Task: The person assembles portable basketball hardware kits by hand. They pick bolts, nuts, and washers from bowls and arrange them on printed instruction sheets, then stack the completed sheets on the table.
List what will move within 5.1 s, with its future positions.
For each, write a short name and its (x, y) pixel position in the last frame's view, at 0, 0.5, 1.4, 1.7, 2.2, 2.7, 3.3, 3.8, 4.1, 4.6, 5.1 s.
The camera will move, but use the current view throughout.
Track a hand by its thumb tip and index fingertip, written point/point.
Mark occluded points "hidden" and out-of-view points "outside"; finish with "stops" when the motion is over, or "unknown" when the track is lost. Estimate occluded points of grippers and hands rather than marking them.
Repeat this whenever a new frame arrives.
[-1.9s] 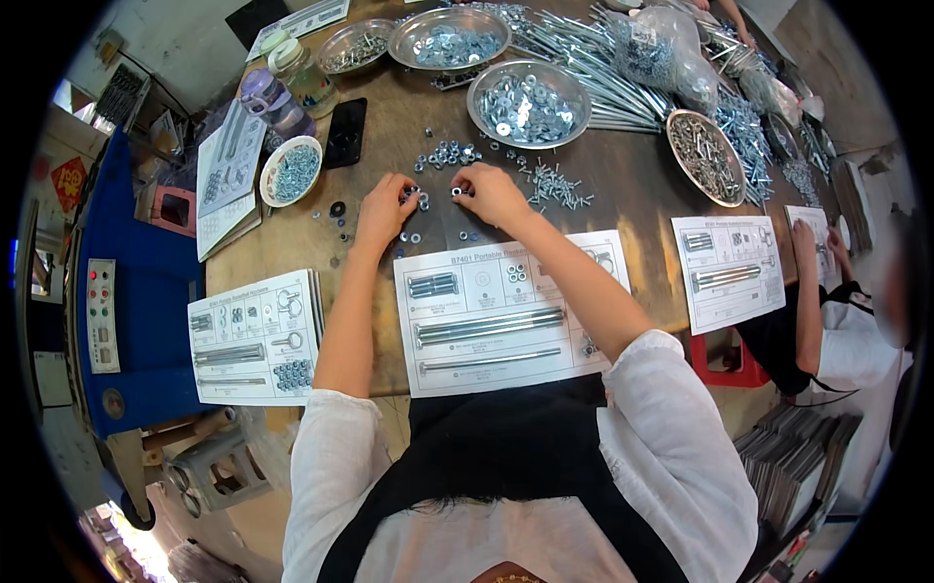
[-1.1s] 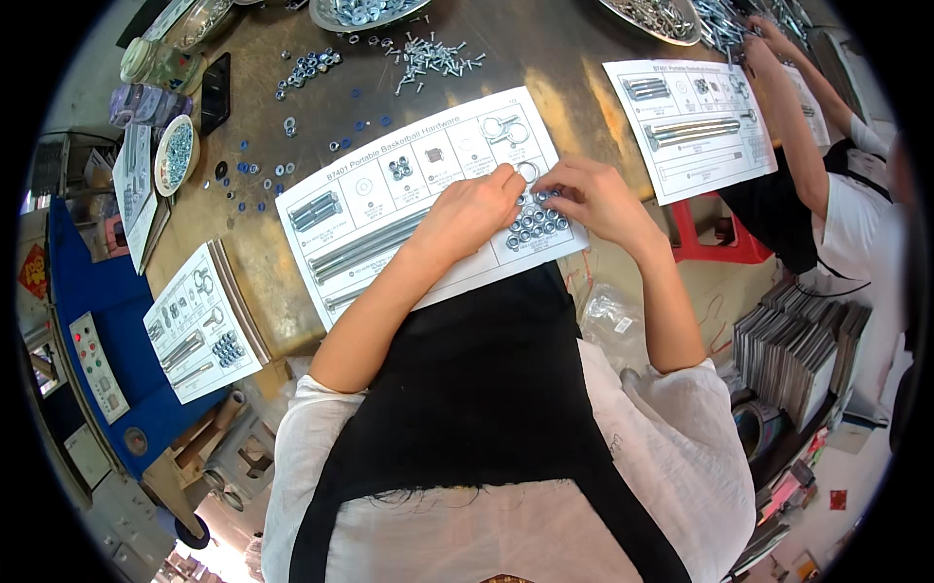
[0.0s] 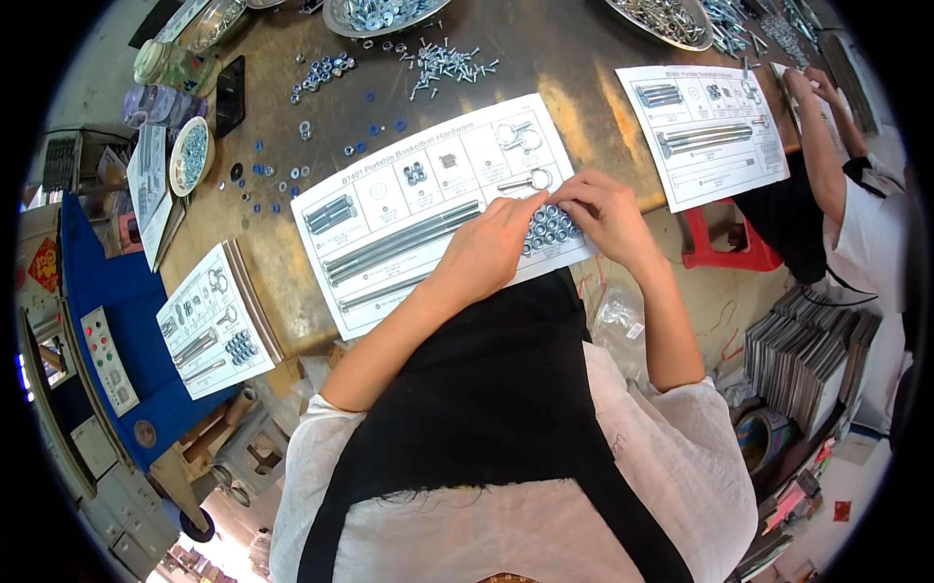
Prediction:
bunch of small screws: hidden (459, 70) (454, 133) (452, 157) stops
left hand: (518, 225)/(539, 192) (422, 101)/(410, 99) (411, 146)/(409, 144) (405, 163)/(404, 158) (405, 173)/(405, 167) (436, 168)/(437, 157) (421, 89)/(418, 82) (453, 171)/(447, 164) (435, 160)/(428, 154) (429, 177)/(424, 169) (405, 171)/(399, 168)
right hand: (568, 202)/(558, 194) (470, 77)/(467, 70) (480, 151)/(479, 146) (467, 150)/(464, 143) (473, 147)/(463, 139) (463, 164)/(465, 145) (437, 98)/(441, 85) (448, 101)/(450, 93) (460, 164)/(461, 157) (463, 170)/(471, 154) (467, 171)/(475, 149)

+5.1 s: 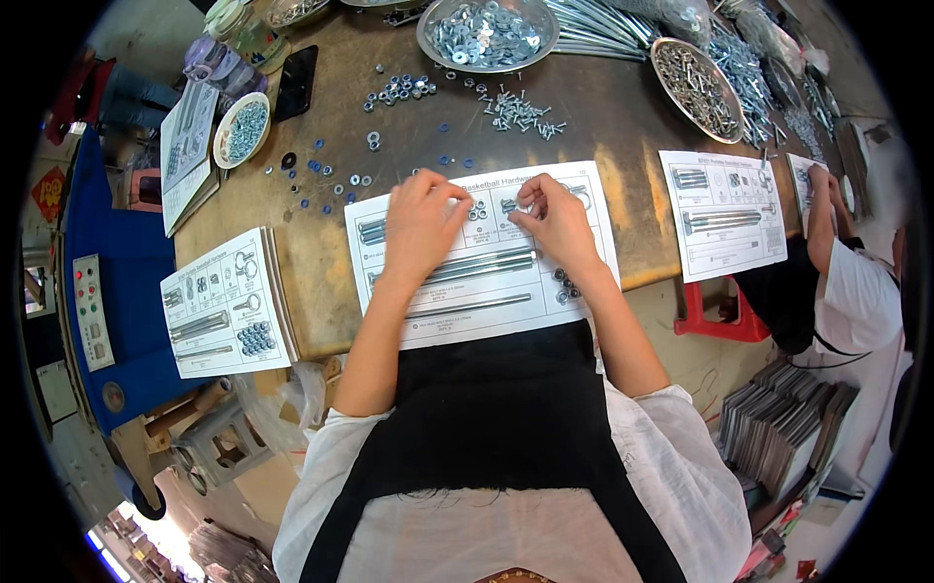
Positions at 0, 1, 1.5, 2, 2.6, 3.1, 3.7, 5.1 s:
small stack of flat washers: hidden hidden (506, 41) (484, 123) (450, 228) (431, 245) (452, 304) (453, 293)
left hand: (465, 207)/(461, 203) (354, 244)/(351, 241) (348, 257)/(344, 254) (373, 261)/(370, 257) (432, 250)/(420, 246) (428, 260)/(424, 245) (440, 311)/(436, 289) (440, 290)/(440, 264)
right hand: (517, 218)/(528, 199) (500, 64)/(501, 49) (503, 49)/(500, 40) (488, 94)/(485, 101) (457, 200)/(434, 194) (441, 234)/(409, 234) (450, 319)/(442, 292) (452, 309)/(447, 282)

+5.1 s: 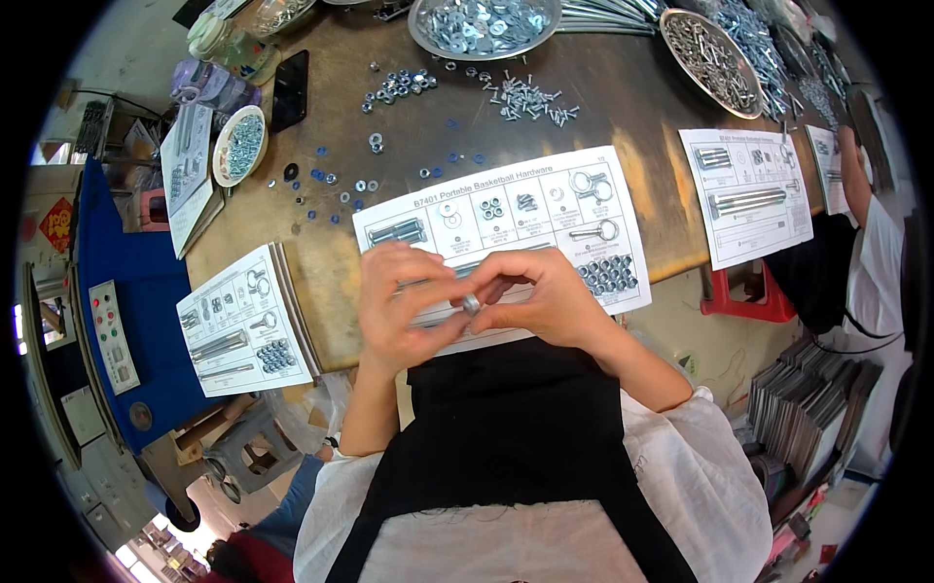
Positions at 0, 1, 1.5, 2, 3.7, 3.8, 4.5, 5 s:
printed hardware kit sheet: (501, 248) (501, 248) (505, 252) (498, 245) (263, 313) (263, 313) (234, 325) (234, 325)
printed hardware kit sheet: (747, 195) (747, 195) (747, 195) (747, 195) (747, 195) (747, 195) (745, 191) (715, 194)
small stack of flat washers: (471, 303) (580, 181) hidden hidden hidden hidden hidden hidden
left hand: (458, 298)/(455, 274) (413, 253)/(409, 249) (395, 348)/(387, 330) (397, 349)/(384, 320) (206, 386)/(200, 368) (206, 387)/(200, 370) (173, 351)/(172, 339) (202, 335)/(202, 328)
right hand: (471, 321)/(463, 292) (591, 197)/(587, 183) (643, 187)/(638, 186) (645, 198)/(635, 188) (317, 262)/(315, 259) (328, 257)/(325, 254) (808, 209)/(809, 196) (788, 240)/(791, 216)

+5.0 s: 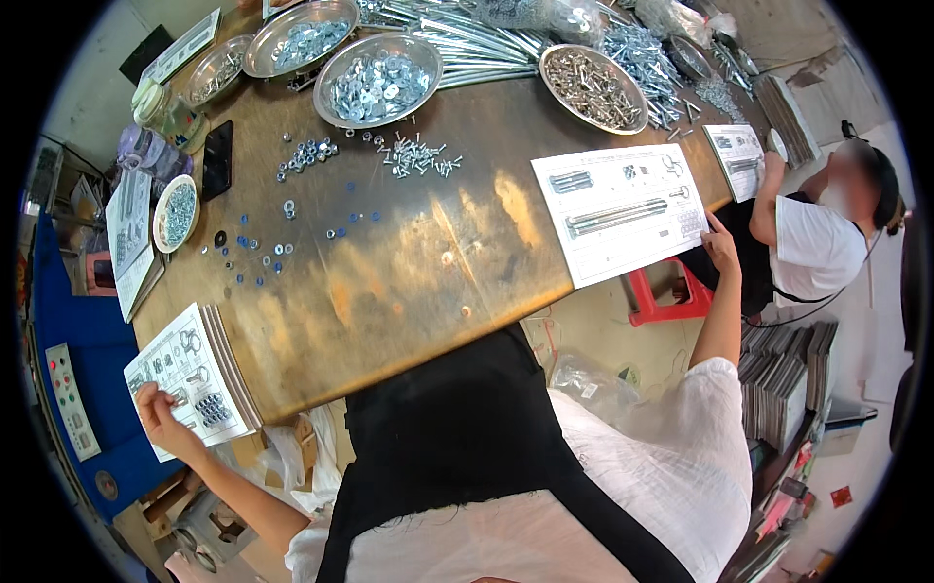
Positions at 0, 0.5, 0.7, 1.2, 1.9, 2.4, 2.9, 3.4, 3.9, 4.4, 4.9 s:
printed hardware kit sheet: (620, 210) (501, 264) (443, 280) (406, 286) stops
long steel bolt: hidden hidden hidden hidden (500, 104) (475, 216) (399, 332) (386, 343) (378, 346) stops
left hand: (156, 394)/(155, 387) (354, 344)/(356, 324) (318, 349)/(316, 330) (286, 344)/(293, 337) (284, 336)/(287, 329) (331, 326)/(321, 294) (358, 361)/(378, 331) (329, 377)/(321, 359) (321, 375)/(312, 356) (292, 167)/(293, 144) (318, 188)/(317, 173)
right hand: (702, 235)/(703, 213) (623, 275)/(628, 244) (576, 287)/(580, 254) (528, 195)/(528, 192) (484, 111)/(477, 100) (500, 223)/(507, 218) (469, 308)/(461, 297) (459, 317)/(456, 308) (455, 311)/(451, 303) (345, 155)/(325, 132) (348, 177)/(339, 165)

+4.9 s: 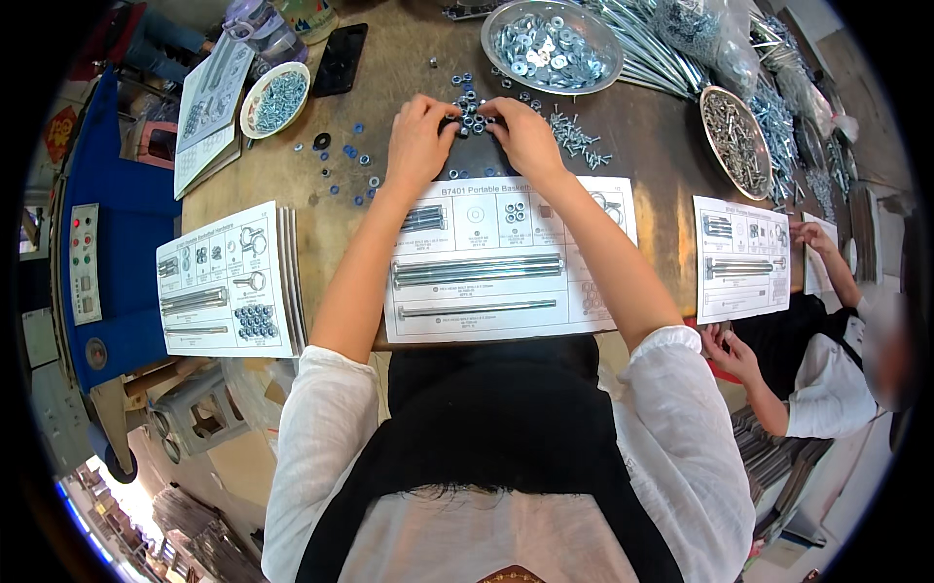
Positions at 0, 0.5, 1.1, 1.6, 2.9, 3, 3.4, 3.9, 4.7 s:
bunch of lock nuts: (458, 125) (467, 130) (458, 141) (461, 145) (606, 298) (601, 300) (600, 300) (603, 300) hidden
bunch of lock nuts: (480, 124) (486, 126) (498, 132) (497, 125) (619, 298) (619, 298) (615, 299) (617, 298) hidden
left hand: (453, 125)/(456, 110) (471, 141)/(464, 119) (465, 156)/(460, 134) (461, 156)/(461, 137) (595, 308)/(604, 290) (589, 310)/(599, 289) (586, 315)/(596, 291) (591, 316)/(604, 294) (425, 152)/(414, 140)
right hand: (489, 127)/(485, 111) (487, 134)/(483, 116) (491, 139)/(506, 124) (501, 129)/(512, 115) (619, 306)/(620, 290) (618, 307)/(620, 291) (617, 307)/(617, 292) (618, 308)/(617, 291) (483, 103)/(484, 92)

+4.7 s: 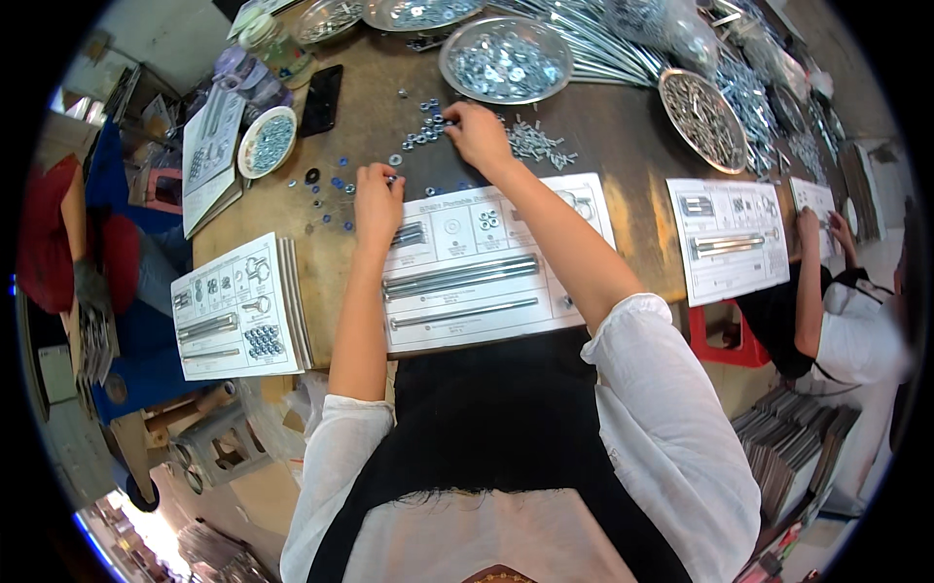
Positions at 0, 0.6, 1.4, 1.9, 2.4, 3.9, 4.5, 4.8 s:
bunch of lock nuts: (391, 179) (408, 163) (420, 176) (574, 272) (572, 287) hidden hidden (572, 289)
bunch of lock nuts: (445, 121) (431, 142) (514, 198) (587, 273) (588, 282) hidden hidden (595, 283)
bunch of lock nuts: hidden hidden hidden hidden hidden (415, 140) (411, 178) (410, 177)
bunch of lock nuts: hidden hidden hidden hidden hidden (433, 137) (439, 161) (517, 159)
left hand: (402, 181)/(390, 172) (416, 171)/(407, 157) (426, 195)/(424, 180) (564, 277)/(571, 266) (558, 295)/(575, 281) (408, 140)/(411, 125) (418, 185)/(420, 170) (414, 183)/(417, 169)
right hand: (447, 128)/(447, 117) (439, 150)/(433, 141) (520, 208)/(514, 193) (598, 275)/(594, 264) (600, 276)/(594, 271) (429, 141)/(430, 130) (439, 170)/(436, 159) (515, 169)/(514, 153)

